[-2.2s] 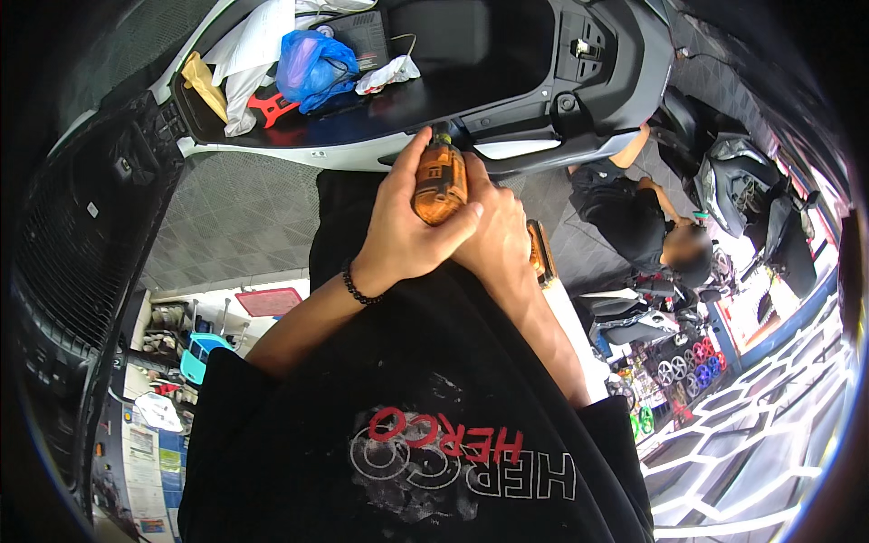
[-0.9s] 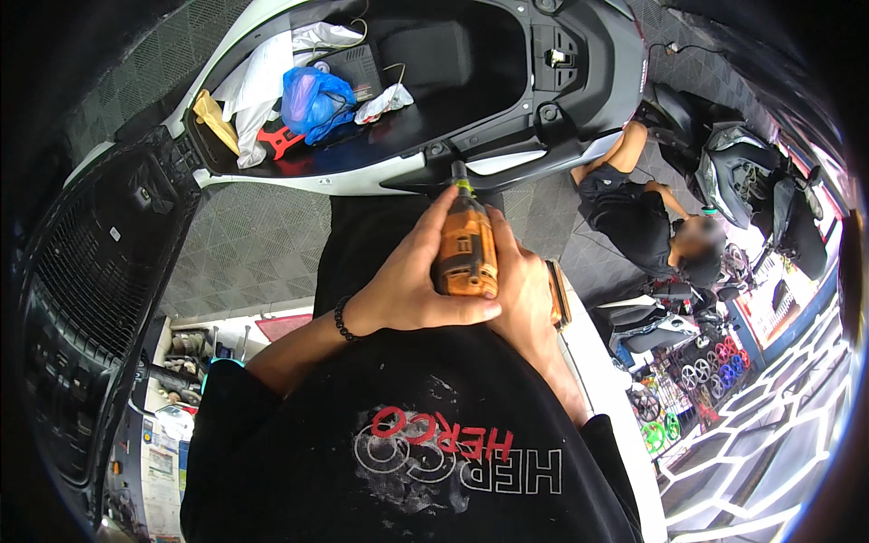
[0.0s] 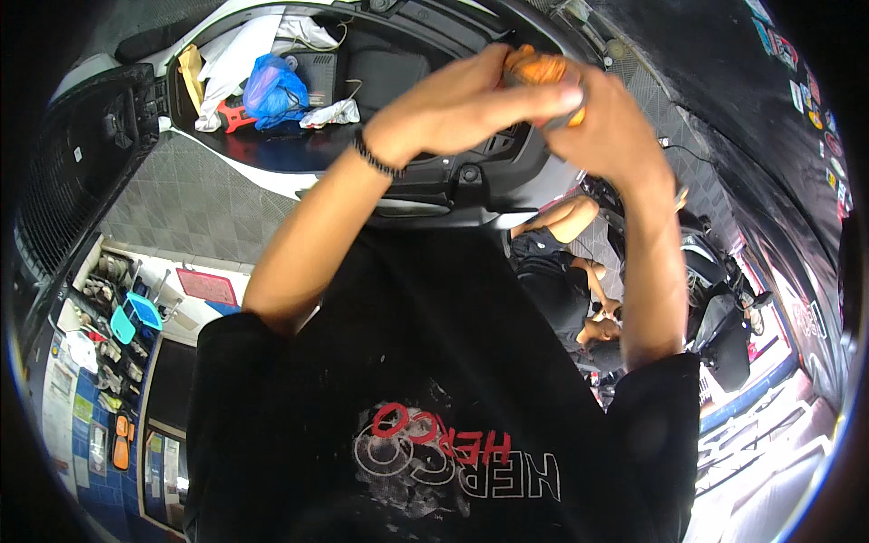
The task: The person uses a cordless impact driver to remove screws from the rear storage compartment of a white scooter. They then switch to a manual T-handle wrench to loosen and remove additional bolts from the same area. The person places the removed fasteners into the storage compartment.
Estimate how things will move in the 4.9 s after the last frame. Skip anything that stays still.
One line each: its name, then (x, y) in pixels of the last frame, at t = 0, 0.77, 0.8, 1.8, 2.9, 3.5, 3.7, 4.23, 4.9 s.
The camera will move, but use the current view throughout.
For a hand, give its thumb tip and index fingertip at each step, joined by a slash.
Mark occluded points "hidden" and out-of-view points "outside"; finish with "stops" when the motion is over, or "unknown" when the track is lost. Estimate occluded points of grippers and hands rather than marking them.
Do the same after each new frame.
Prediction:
orange cordless impact driver: (546, 84) (520, 68) (520, 68) (519, 65) outside outside outside outside outside
left hand: (563, 104)/(537, 77) (525, 26)/(542, 27) (528, 24)/(545, 23) (530, 22)/(546, 20) outside outside outside outside outside
right hand: (553, 112)/(551, 69) (561, 93)/(559, 88) (560, 93)/(559, 87) (563, 95)/(567, 91) outside outside outside outside outside

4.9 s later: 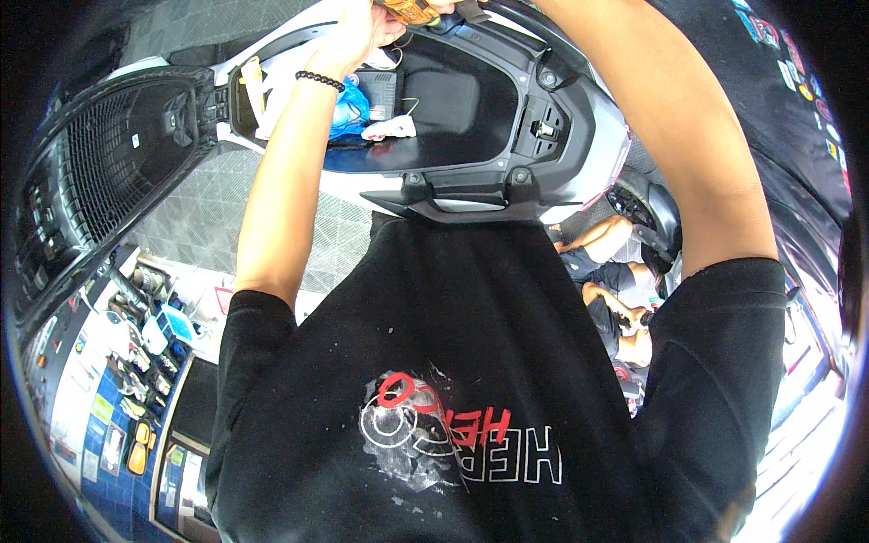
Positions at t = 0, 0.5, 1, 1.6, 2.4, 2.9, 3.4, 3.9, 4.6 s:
orange cordless impact driver: (413, 11) (416, 3) (465, 117) (341, 152) (353, 124) stops
metal socket with yellow band: hidden hidden (411, 49) (307, 100) (316, 72) stops
left hand: outside outside (471, 167)/(435, 58) (328, 125)/(324, 110) (328, 122)/(321, 106) (382, 170)/(382, 161) (388, 163)/(403, 163) (396, 180)/(396, 181) (416, 175)/(397, 183)
right hand: (453, 8)/(462, 7) (461, 1)/(469, 2) (477, 127)/(466, 61) (357, 142)/(334, 106) (439, 44)/(429, 22) (437, 42)/(427, 32) (405, 187)/(405, 178) (448, 170)/(445, 152) (523, 130)/(530, 116)

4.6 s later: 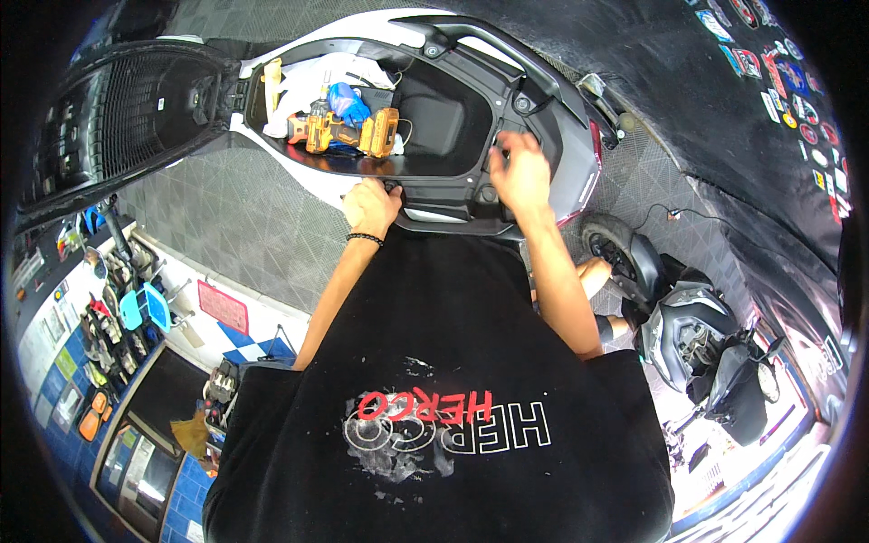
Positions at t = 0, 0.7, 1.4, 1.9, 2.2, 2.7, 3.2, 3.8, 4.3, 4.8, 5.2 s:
orange cordless impact driver: (344, 134) (344, 134) (344, 134) (344, 134) (344, 134) (336, 138) (333, 148) (455, 269) (451, 244) (471, 221) (455, 218)
metal socket with yellow band: (323, 83) (323, 83) (323, 83) (323, 83) (323, 83) (324, 83) (310, 87) (472, 197) (500, 195) (531, 187) (527, 188)
left hand: (396, 188)/(378, 193) (382, 188)/(382, 184) (405, 131)/(417, 140) (368, 84)/(369, 79) (354, 82)/(356, 67) (337, 109)/(320, 109) (313, 91)/(334, 102) (473, 209)/(481, 231) (479, 200)/(479, 221) (484, 239)/(494, 191) (462, 232)/(479, 190)
right hand: (496, 151)/(504, 139) (522, 105)/(522, 99) (397, 167)/(403, 154) (422, 185)/(439, 154) (411, 199)/(427, 173) (343, 143)/(338, 125) (353, 157)/(353, 129) (440, 278)/(489, 242) (448, 254)/(493, 229) (461, 244)/(495, 225) (458, 250)/(487, 224)

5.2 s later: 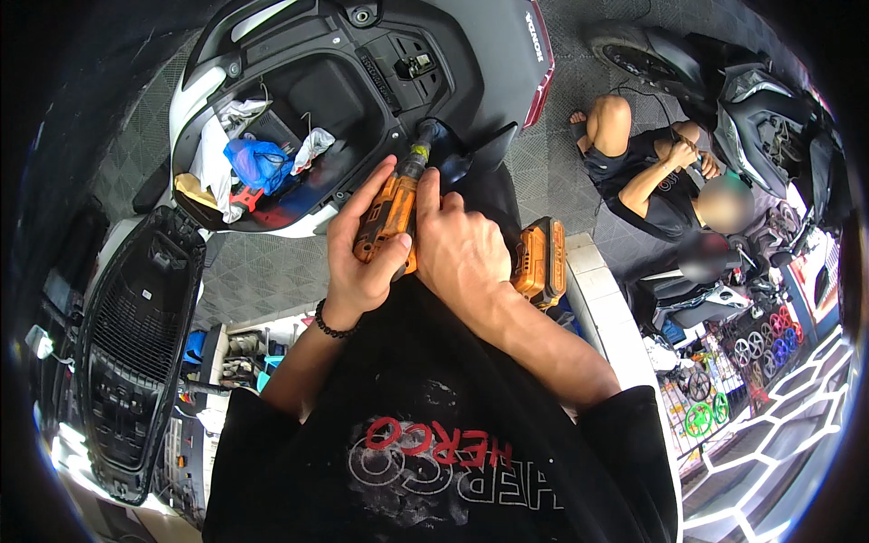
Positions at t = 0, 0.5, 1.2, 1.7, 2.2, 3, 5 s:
orange cordless impact driver: (392, 217) (397, 213) (399, 210) (392, 194) (420, 312) (280, 378) (139, 363)
metal socket with yellow band: (424, 140) (428, 135) (431, 148) (424, 155) (324, 333) (297, 394) hidden
left hand: (403, 240)/(392, 165) (411, 238)/(401, 159) (418, 238)/(399, 159) (383, 135)/(412, 143) (340, 327)/(323, 298) (305, 395)/(306, 384) (171, 379)/(172, 378)
right hand: (431, 232)/(443, 175) (424, 236)/(447, 174) (425, 231)/(446, 173) (427, 223)/(442, 158) (438, 329)/(389, 303) (288, 380)/(288, 379) (139, 364)/(139, 362)

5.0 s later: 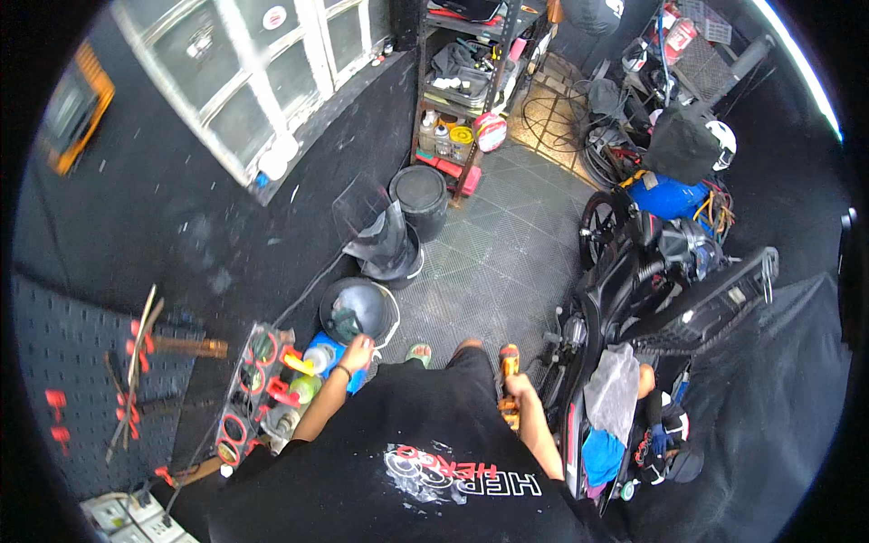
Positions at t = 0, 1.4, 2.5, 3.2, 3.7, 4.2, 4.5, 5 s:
three-armed metal socket wrench: hidden hidden (125, 358) (85, 368) (284, 479) (457, 531) outside outside
metal socket with yellow band: hidden hidden (451, 413) (446, 410) (443, 461) outside outside outside
left hand: (375, 348)/(375, 345) (509, 301)/(502, 309) (444, 402)/(456, 408) (439, 402)/(448, 404) (436, 456)/(440, 449) outside outside outside
right hand: (508, 380)/(505, 379) (483, 186)/(476, 188) (129, 366)/(126, 362) (77, 341)/(73, 348) (259, 464)/(262, 473) (448, 526)/(452, 519) outside outside

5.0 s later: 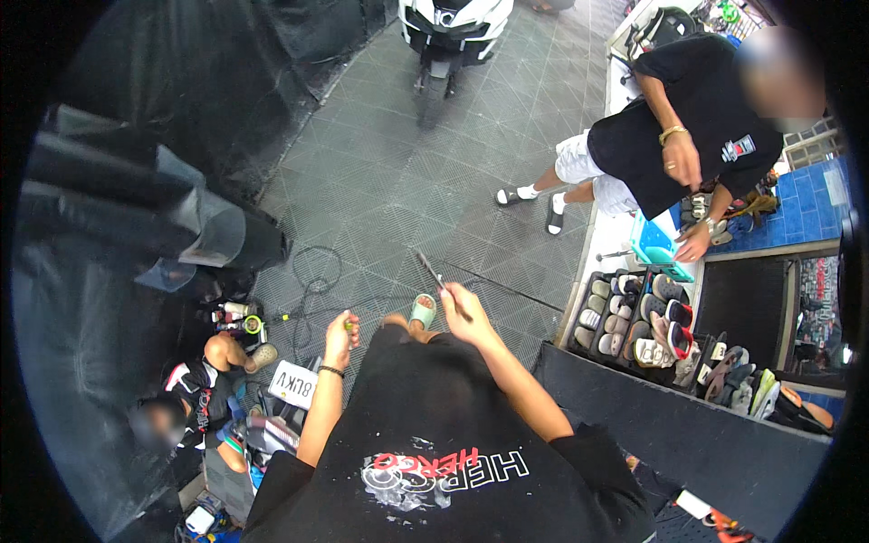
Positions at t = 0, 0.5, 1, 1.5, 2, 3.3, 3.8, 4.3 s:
three-armed metal socket wrench: (445, 291) (500, 119) (575, 74) (626, 56) (636, 56) hidden outside hidden
metal socket with yellow band: (350, 326) hidden hidden hidden hidden hidden hidden outside
left hand: (348, 309)/(358, 319) (370, 226)/(365, 232) (451, 88)/(447, 91) (520, 44)/(514, 49) outside outside outside outside
right hand: (446, 292)/(447, 291) (494, 113)/(491, 117) (593, 78)/(579, 70) (621, 53)/(625, 57) (637, 57)/(631, 54) outside outside outside

